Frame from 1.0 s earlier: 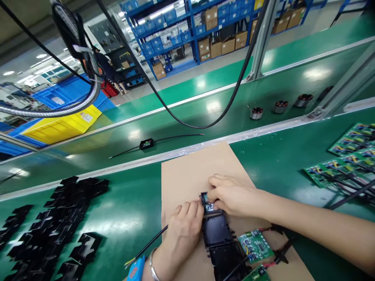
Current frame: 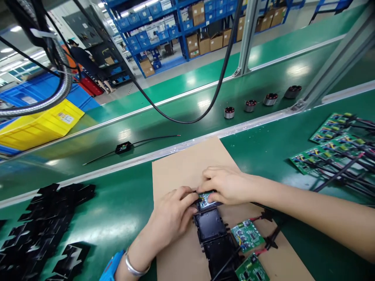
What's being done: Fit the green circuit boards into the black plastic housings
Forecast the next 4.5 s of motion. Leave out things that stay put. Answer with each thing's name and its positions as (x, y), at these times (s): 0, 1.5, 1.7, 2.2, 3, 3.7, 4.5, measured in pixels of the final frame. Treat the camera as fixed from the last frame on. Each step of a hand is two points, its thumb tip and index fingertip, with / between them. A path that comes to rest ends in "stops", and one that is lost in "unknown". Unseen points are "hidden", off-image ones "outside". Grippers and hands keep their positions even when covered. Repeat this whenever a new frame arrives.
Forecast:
green circuit board with cables: (207, 201) (205, 192) (203, 193) (202, 192) (200, 192) (196, 191) (169, 126)
black plastic housing: (207, 201) (206, 194) (205, 194) (204, 194) (202, 194) (197, 194) (169, 126)
left hand: (193, 206)/(200, 199) (210, 217)/(217, 200) (211, 216)/(217, 200) (209, 216)/(217, 195) (210, 217)/(217, 197) (212, 216)/(218, 194) (174, 215)/(176, 204)
right hand: (209, 199)/(201, 194) (225, 190)/(228, 199) (225, 189)/(227, 198) (226, 190)/(229, 198) (229, 194)/(225, 199) (226, 190)/(222, 196) (259, 187)/(248, 178)

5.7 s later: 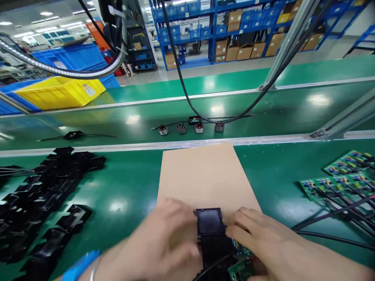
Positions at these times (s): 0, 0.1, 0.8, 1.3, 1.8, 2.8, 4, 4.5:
green circuit board with cables: (241, 248) (241, 243) (214, 210) (203, 210) (214, 218) (205, 219) stops
left hand: (194, 242)/(199, 218) (203, 278)/(205, 238) (214, 220)/(205, 229) (202, 215)/(193, 226) (197, 237)/(196, 230) (198, 236)/(203, 205) (195, 224)/(197, 228) (193, 229)/(198, 217)
right hand: (248, 279)/(230, 240) (246, 270)/(235, 240) (232, 208)/(219, 201) (223, 211)/(214, 211) (219, 217)/(212, 212) (207, 218)/(211, 220) (213, 224)/(211, 229) (212, 228)/(208, 225)

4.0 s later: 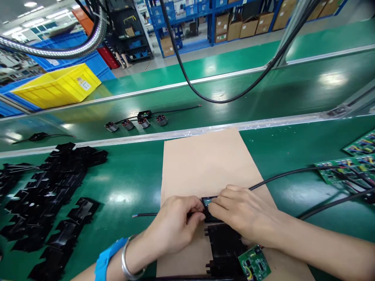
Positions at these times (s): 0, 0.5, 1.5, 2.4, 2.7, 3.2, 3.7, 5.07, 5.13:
green circuit board with cables: (210, 207) (212, 206) (216, 214) (220, 201) (216, 201) (215, 200) (216, 198) (218, 207) (216, 207)
black plastic housing: (212, 209) (212, 209) (215, 213) (220, 202) (219, 202) (218, 202) (219, 201) (218, 207) (216, 206)
left hand: (200, 213)/(203, 217) (198, 217)/(204, 205) (196, 214)/(204, 210) (208, 233)/(228, 208) (211, 226)/(224, 220) (212, 228)/(225, 215) (219, 231)/(225, 206) (195, 205)/(202, 194) (196, 207)/(203, 197)
right hand: (219, 212)/(218, 218) (219, 217)/(214, 214) (220, 219)/(211, 212) (247, 194)/(241, 198) (243, 199)/(234, 206) (246, 199)/(239, 207) (240, 201)/(235, 206) (244, 198)/(234, 200) (237, 200)/(231, 204)

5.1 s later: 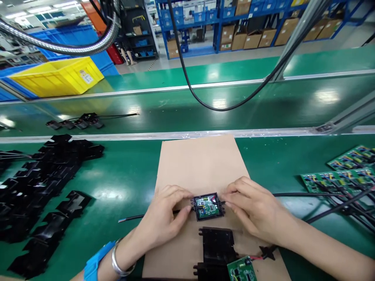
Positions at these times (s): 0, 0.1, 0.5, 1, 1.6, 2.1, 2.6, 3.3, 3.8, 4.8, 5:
green circuit board with cables: (207, 207) (206, 206) (204, 206) (205, 211) (206, 145) (131, 117) stops
black plastic housing: (207, 207) (207, 206) (204, 207) (205, 211) (206, 145) (131, 117) stops
green circuit board with cables: (241, 271) (241, 271) (241, 271) (241, 271) (241, 271) (240, 274) (217, 212) (209, 207) (208, 190) (203, 207) (203, 207)
black plastic housing: (218, 244) (218, 244) (218, 244) (218, 244) (218, 244) (221, 243) (210, 209) (210, 209) (210, 209) (204, 208) (204, 208)
left hand: (186, 205)/(194, 195) (187, 208)/(194, 198) (188, 211)/(192, 211) (189, 211)/(193, 211) (171, 148)/(174, 151) outside/(223, 243) (214, 220)/(216, 217) (198, 218)/(198, 207) (193, 200)/(197, 193) (187, 210)/(193, 209) (186, 211)/(193, 209)
right hand: (233, 202)/(223, 203) (226, 203)/(220, 207) (209, 204)/(209, 197) (192, 204)/(197, 201) (247, 138)/(246, 139) (253, 272)/(243, 261) (233, 212)/(229, 209) (221, 209)/(218, 211) (220, 191)/(207, 187) (218, 212)/(205, 208) (218, 212)/(208, 211)

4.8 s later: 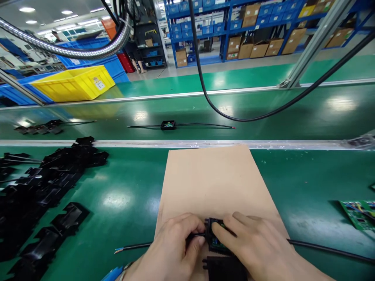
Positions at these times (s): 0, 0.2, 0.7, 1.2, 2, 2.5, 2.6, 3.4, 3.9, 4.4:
green circuit board with cables: (218, 236) (217, 236) (219, 237) (221, 233) (236, 247) (232, 239) (232, 239) (230, 237) (228, 236) (227, 232)
black plastic housing: (219, 237) (218, 236) (219, 236) (219, 235) (232, 241) (228, 239) stops
left hand: (198, 239)/(206, 239) (197, 240)/(206, 239) (197, 238)/(209, 236) (197, 240)/(206, 237) (219, 270)/(233, 251) (226, 260)/(225, 261) (228, 261)/(225, 261) (223, 263)/(238, 248) (223, 267)/(237, 246) (220, 259)/(241, 239)
right hand: (236, 244)/(220, 237) (236, 245)/(224, 242) (229, 236)/(227, 243) (232, 241)/(229, 250) (236, 247)/(239, 229) (249, 256)/(228, 230) (248, 257)/(228, 231) (263, 256)/(253, 229) (250, 237)/(265, 257) (257, 241)/(259, 254)

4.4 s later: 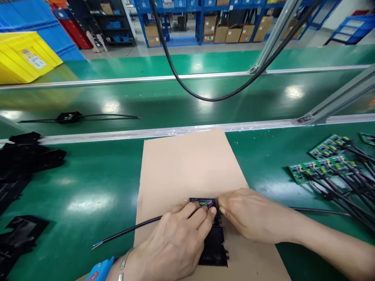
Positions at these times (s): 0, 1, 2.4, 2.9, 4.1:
green circuit board with cables: (204, 208) (203, 208) (197, 213) (197, 217) (200, 212)
black plastic housing: (206, 212) (203, 211) (198, 215) (198, 217) (203, 214)
left hand: (200, 232)/(217, 211) (207, 240)/(213, 219) (212, 224)/(213, 203) (204, 209)/(213, 202) (184, 216)/(187, 212)
right hand: (229, 210)/(231, 220) (234, 213)/(222, 220) (236, 208)/(223, 210) (232, 212)/(221, 210) (194, 213)/(197, 203)

